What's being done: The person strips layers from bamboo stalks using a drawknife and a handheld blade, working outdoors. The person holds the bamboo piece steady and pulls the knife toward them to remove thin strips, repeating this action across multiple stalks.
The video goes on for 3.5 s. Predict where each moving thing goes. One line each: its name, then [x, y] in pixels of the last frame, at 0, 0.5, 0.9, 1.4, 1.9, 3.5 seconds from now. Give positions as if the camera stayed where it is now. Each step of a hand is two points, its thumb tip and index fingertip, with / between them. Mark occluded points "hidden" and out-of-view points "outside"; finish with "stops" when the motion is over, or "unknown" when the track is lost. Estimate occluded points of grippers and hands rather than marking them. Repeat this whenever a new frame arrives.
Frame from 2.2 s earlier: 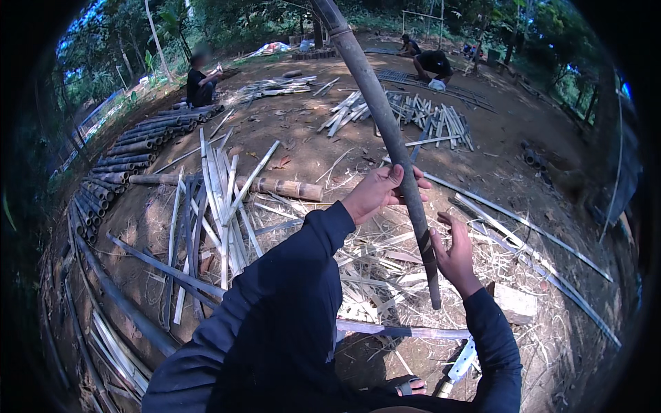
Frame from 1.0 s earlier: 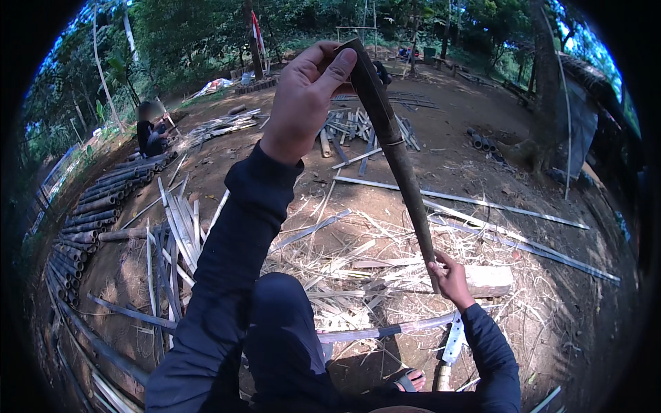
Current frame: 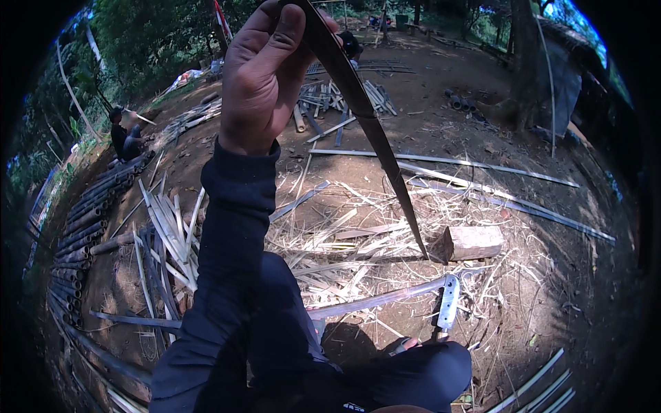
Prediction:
long split bamboo slat: [379, 142] [411, 152] [446, 172] [449, 185] [451, 185] [454, 176]
machete with holes in blade and wooden handle: [446, 313] [484, 298] [596, 179] [583, 151] [584, 146] [604, 169]
left hand: [283, 13]/[300, 1] [385, 2]/outside [442, 13]/outside [463, 31]/[442, 2] [470, 34]/[444, 3] unknown
right hand: [439, 340]/[447, 341] [478, 319]/[488, 309] [565, 305]/[597, 232] [543, 326]/[593, 227] [547, 319]/[609, 223] [570, 345]/[637, 224]

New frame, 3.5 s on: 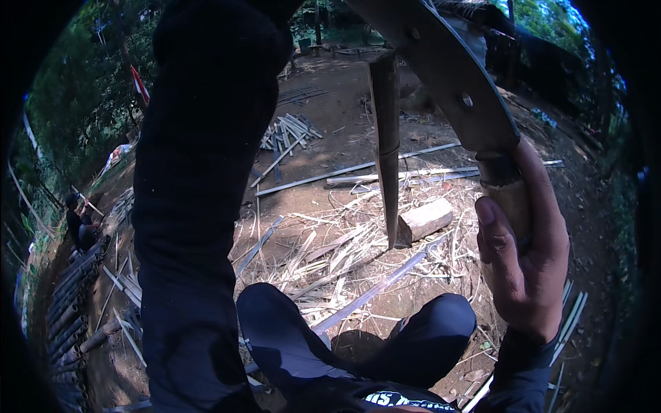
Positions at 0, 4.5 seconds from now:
long split bamboo slat: [387, 160] [275, 208]
machete with holes in blade and wooden handle: [473, 114] [409, 265]
right hand: [486, 201]/[495, 127] [418, 281]/[423, 277]

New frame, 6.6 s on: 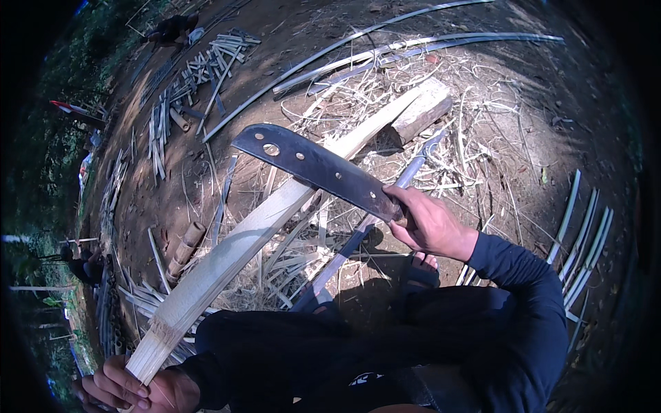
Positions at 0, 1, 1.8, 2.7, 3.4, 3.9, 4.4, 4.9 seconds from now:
long split bamboo slat: [274, 214] [239, 372] [257, 332] [266, 292] [299, 245] [297, 236] [312, 206] [311, 199]
machete with holes in blade and wooden handle: [343, 180] [260, 356] [276, 359] [346, 207] [395, 142] [369, 145] [401, 185] [420, 208]
left hand: [89, 400]/[93, 392] outside outside [154, 406]/[162, 396] [152, 394]/[164, 386] [151, 391]/[173, 392] [148, 375]/[172, 378] [156, 354]/[174, 353]
right hand: [397, 221]/[396, 188] [376, 362]/[323, 337] [389, 317]/[345, 291] [417, 216]/[407, 178] [427, 173]/[420, 146] [412, 176]/[406, 148] [428, 207]/[422, 182] [437, 230]/[429, 209]

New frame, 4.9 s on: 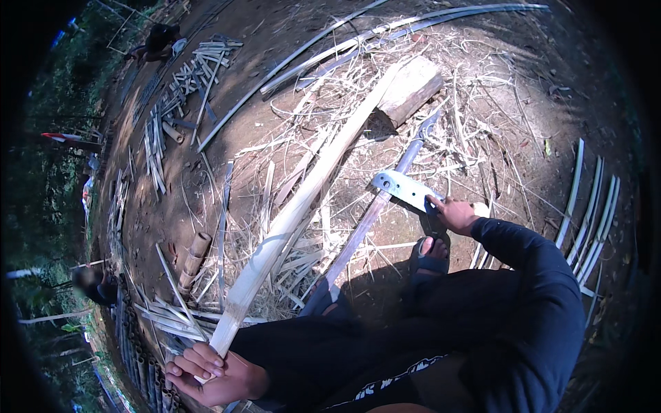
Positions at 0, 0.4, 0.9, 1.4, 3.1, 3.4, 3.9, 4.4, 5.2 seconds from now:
long split bamboo slat: [301, 203] [306, 216] [340, 173] [374, 196] [383, 196] [381, 209] [375, 205] [369, 209] [361, 210]
machete with holes in blade and wooden handle: [418, 196] [418, 206] [418, 206] [418, 206] [361, 220] [370, 182] [388, 149] [395, 109] [383, 101]
left hand: [168, 376]/[185, 373] [204, 387]/[213, 377] [214, 344]/[228, 329] [349, 249]/[364, 273] [364, 270]/[372, 291] [368, 272]/[373, 292] [363, 274]/[366, 297] [344, 292]/[348, 314] [341, 305]/[341, 328]
right hand: [439, 215]/[429, 195] [349, 131]/[346, 148] [340, 111]/[337, 116] [390, 118]/[384, 132] [410, 208]/[412, 200] [424, 189]/[425, 179] [429, 141]/[436, 135] [423, 118]/[432, 114] [418, 114]/[425, 110]

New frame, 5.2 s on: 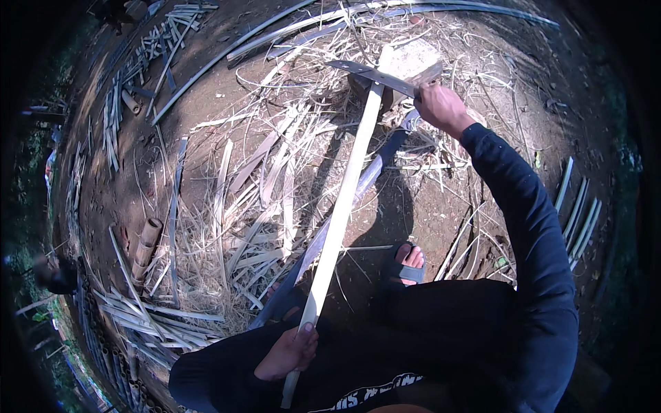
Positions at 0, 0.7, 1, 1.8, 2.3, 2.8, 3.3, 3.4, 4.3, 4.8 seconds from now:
long split bamboo slat: [342, 210] [341, 215] [348, 213] [340, 230] [356, 211] [361, 208] [359, 210] [358, 213] [350, 225] [349, 201]
machete with holes in blade and wooden handle: [387, 81] [401, 64] [453, 50] [356, 217] [364, 212] [408, 116] [390, 115] [382, 158] [445, 71] [347, 228]
left hand: [312, 321]/[311, 345] [309, 331]/[307, 354] [307, 338]/[307, 357] [348, 306]/[328, 307] [351, 267]/[333, 266] [351, 273]/[335, 268] [347, 279]/[333, 277] [343, 286]/[329, 285] [318, 318]/[304, 315] [326, 291]/[334, 304]
right hand: [421, 102]/[429, 100] [432, 84]/[436, 90] [458, 73]/[463, 79] [393, 231]/[404, 212] [407, 201]/[409, 193] [430, 146]/[441, 140] [425, 139]/[432, 127] [424, 148]/[425, 134] [454, 97]/[465, 100] [392, 231]/[396, 209]

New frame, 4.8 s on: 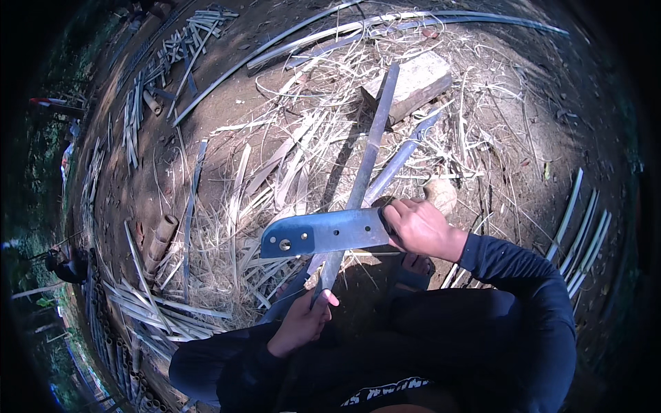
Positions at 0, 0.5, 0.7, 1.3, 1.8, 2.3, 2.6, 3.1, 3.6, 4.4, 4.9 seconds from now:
long split bamboo slat: [352, 206] [350, 222] [355, 223] [349, 222] [351, 218] [357, 216] [356, 217] [352, 219] [353, 229] [359, 216] [359, 218]
machete with holes in blade and wooden handle: [347, 229] [357, 207] [406, 117] [396, 95] [404, 94] [401, 128] [386, 151] [400, 128] [375, 194] [361, 249] [393, 156]
left hand: [328, 291]/[335, 305] [336, 291]/[332, 302] [336, 299]/[331, 307] [335, 303]/[330, 308] [329, 296]/[327, 316] [342, 280]/[344, 302] [340, 275]/[343, 298] [341, 278]/[343, 301] [345, 282]/[346, 303] [340, 281]/[346, 277] [353, 286]/[342, 282]
right hand: [393, 236]/[397, 215] [410, 206]/[411, 192] [435, 143]/[443, 142] [427, 113]/[437, 114] [427, 117]/[439, 118] [425, 164]/[434, 159] [425, 170]/[431, 162] [430, 157]/[437, 151] [419, 180]/[427, 168] [397, 251]/[402, 226] [422, 183]/[430, 172]

